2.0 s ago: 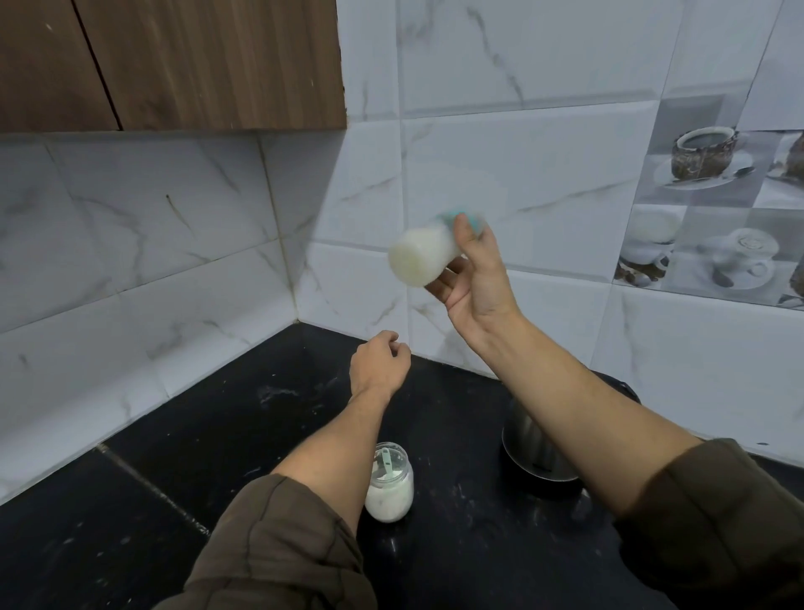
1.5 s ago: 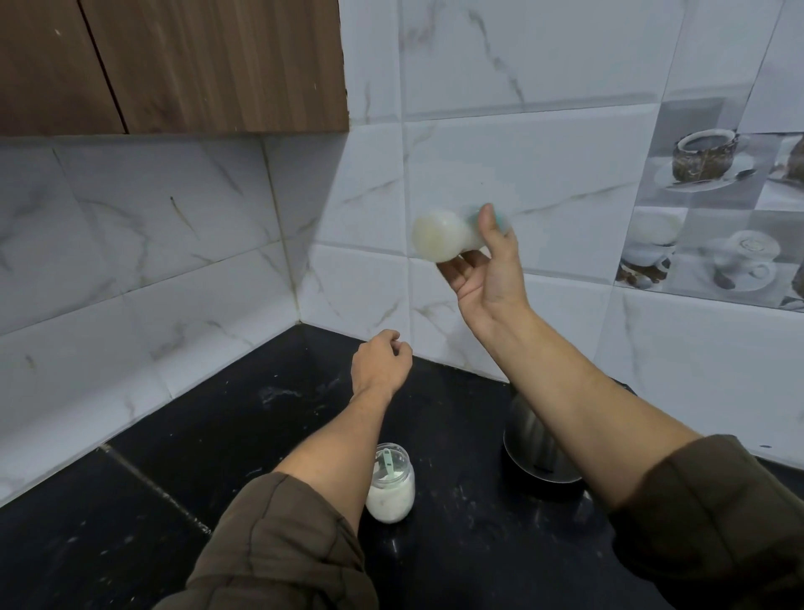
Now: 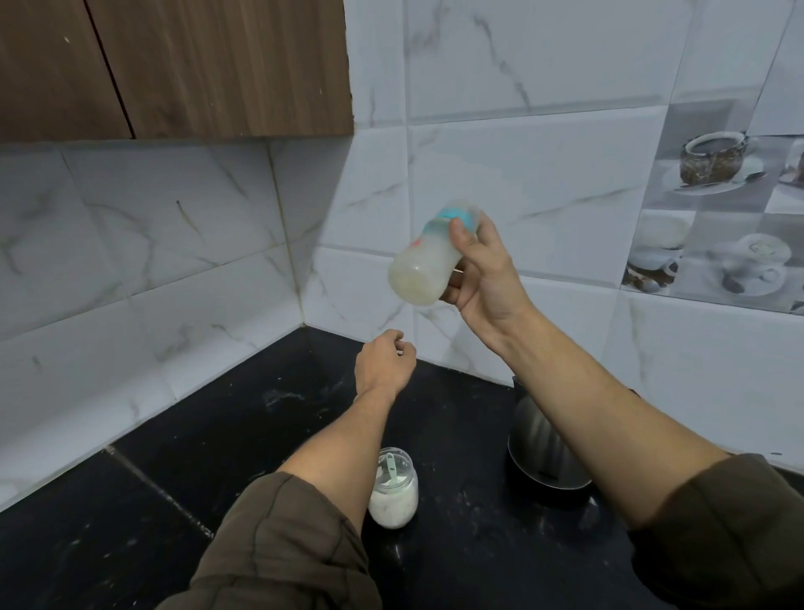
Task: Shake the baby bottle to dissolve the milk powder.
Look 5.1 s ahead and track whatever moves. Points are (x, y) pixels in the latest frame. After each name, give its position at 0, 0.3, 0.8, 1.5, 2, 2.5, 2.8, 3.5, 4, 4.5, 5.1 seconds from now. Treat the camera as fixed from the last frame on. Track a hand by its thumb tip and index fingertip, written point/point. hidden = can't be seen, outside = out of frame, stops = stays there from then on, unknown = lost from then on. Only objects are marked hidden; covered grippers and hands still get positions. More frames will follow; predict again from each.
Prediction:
baby bottle with blue collar: (433, 255) (450, 240) (429, 260) (448, 238) (431, 253) (459, 230) (422, 258) (447, 244) (409, 284) (405, 288) (446, 264)
right hand: (447, 224)/(450, 218) (469, 211)/(462, 216) (446, 222)/(439, 223) (466, 211)/(458, 220) (453, 219)/(443, 225) (483, 208)/(470, 223) (436, 224)/(437, 219) (435, 248)/(469, 198) (403, 288)/(424, 210) (405, 280)/(427, 213) (446, 251)/(480, 220)

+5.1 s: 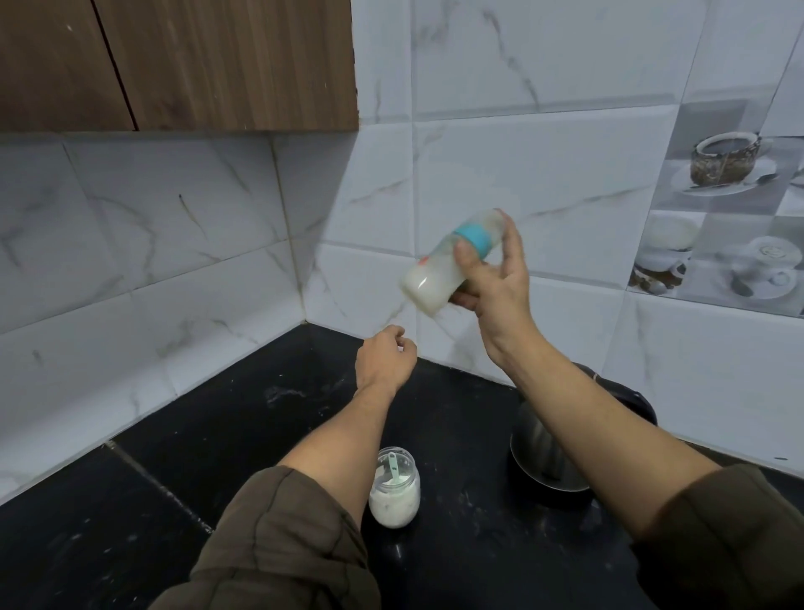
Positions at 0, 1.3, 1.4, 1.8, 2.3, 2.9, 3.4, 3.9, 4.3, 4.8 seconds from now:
baby bottle with blue collar: (452, 263) (436, 316) (417, 341) (415, 353) (424, 329) (450, 298) (429, 312) (417, 323) (414, 324) (405, 321)
left hand: (405, 342)/(404, 336) (400, 372)/(392, 367) (404, 376)/(396, 372) (416, 378)/(398, 371) (404, 377)/(393, 368) (400, 368)/(395, 359) (398, 368)/(397, 369) (396, 368)/(391, 369) (396, 370)/(389, 370) (403, 368)/(394, 361)
right hand: (453, 250)/(487, 218) (434, 308)/(467, 268) (417, 334)/(443, 278) (416, 343)/(434, 286) (422, 322)/(449, 272) (466, 279)/(467, 278) (442, 286)/(435, 283) (415, 310)/(433, 262) (408, 319)/(434, 257) (410, 302)/(441, 251)

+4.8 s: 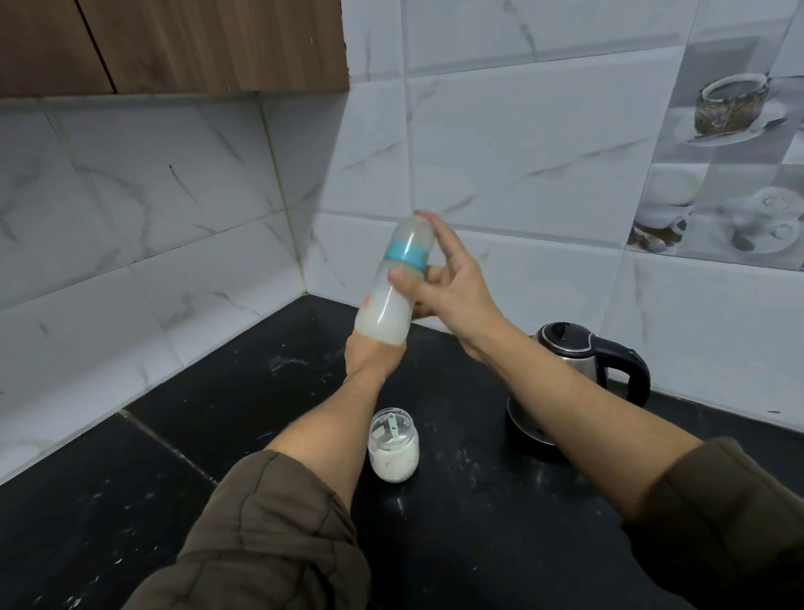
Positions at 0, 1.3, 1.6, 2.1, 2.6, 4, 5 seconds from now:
baby bottle with blue collar: (396, 282) (411, 279) (406, 292) (418, 270) (437, 240) (420, 276) (419, 276)
left hand: (399, 332)/(390, 326) (393, 333)/(390, 333) (390, 331)/(387, 333) (390, 331)/(389, 335) (384, 329)/(384, 326) stops
right hand: (399, 261)/(432, 210) (419, 244)/(421, 230) (415, 260)/(413, 247) (413, 266)/(442, 206) (427, 236)/(476, 189) (415, 274)/(449, 207) (401, 290)/(424, 210)

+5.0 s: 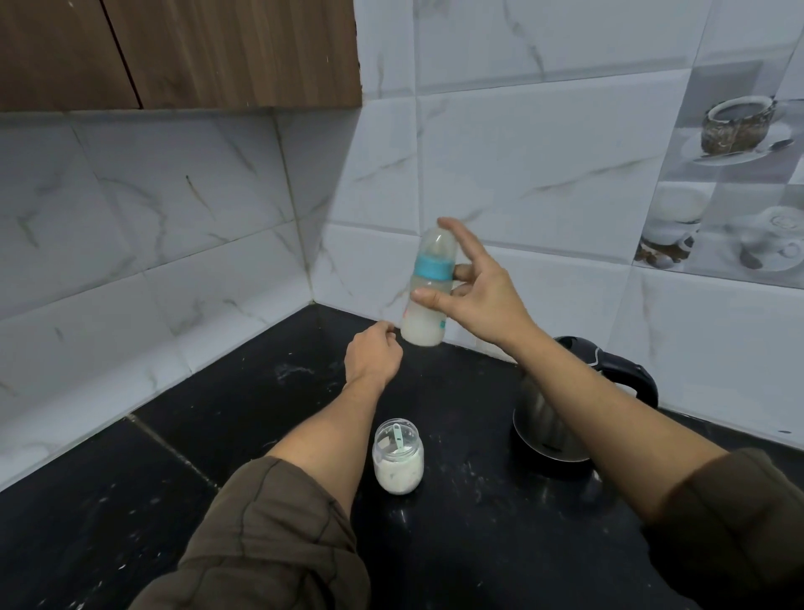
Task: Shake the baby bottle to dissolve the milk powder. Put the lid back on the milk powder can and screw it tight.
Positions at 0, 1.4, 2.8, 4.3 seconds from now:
baby bottle with blue collar: (430, 288) (482, 402) (483, 437) (483, 437)
left hand: (391, 336)/(395, 335) (427, 369)/(429, 355) (391, 360)/(394, 349) (282, 393)/(286, 383)
right hand: (411, 301)/(435, 224) (467, 415)/(487, 385) (457, 369)/(456, 341) (305, 472)/(303, 435)

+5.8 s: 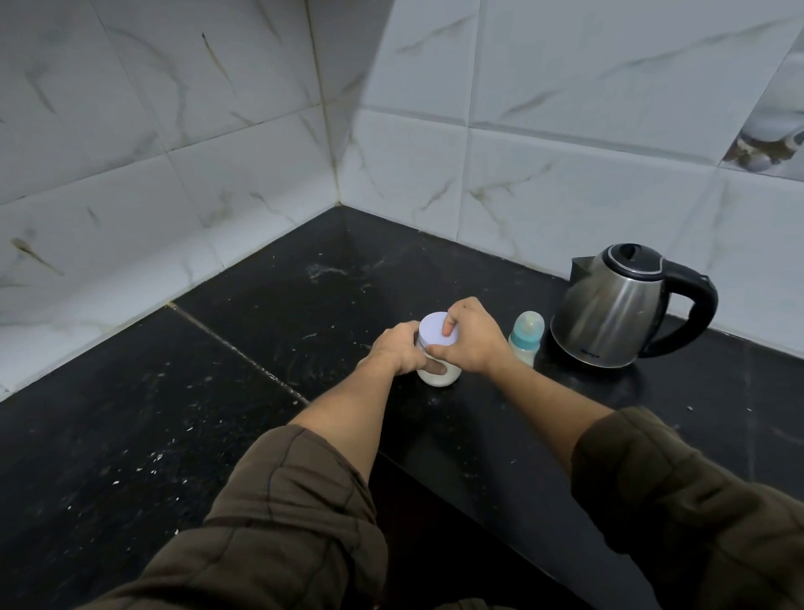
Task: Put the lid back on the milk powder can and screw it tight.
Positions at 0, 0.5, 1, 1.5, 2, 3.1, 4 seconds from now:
glass jar of milk powder: (438, 361) (438, 361) (438, 360) (438, 360) (437, 354) (445, 332) (482, 287)
lavender jar lid: (438, 328) (438, 329) (437, 329) (438, 330) (438, 324) (442, 304) (484, 262)
left hand: (443, 373)/(430, 341) (448, 372)/(432, 341) (446, 371)/(431, 339) (446, 368)/(428, 341) (446, 362)/(428, 337) (458, 338)/(433, 313) (453, 282)/(438, 259)
right hand: (431, 353)/(447, 334) (419, 331)/(457, 328) (428, 348)/(434, 309) (421, 332)/(462, 326) (419, 319)/(457, 329) (431, 316)/(450, 300) (468, 274)/(487, 258)

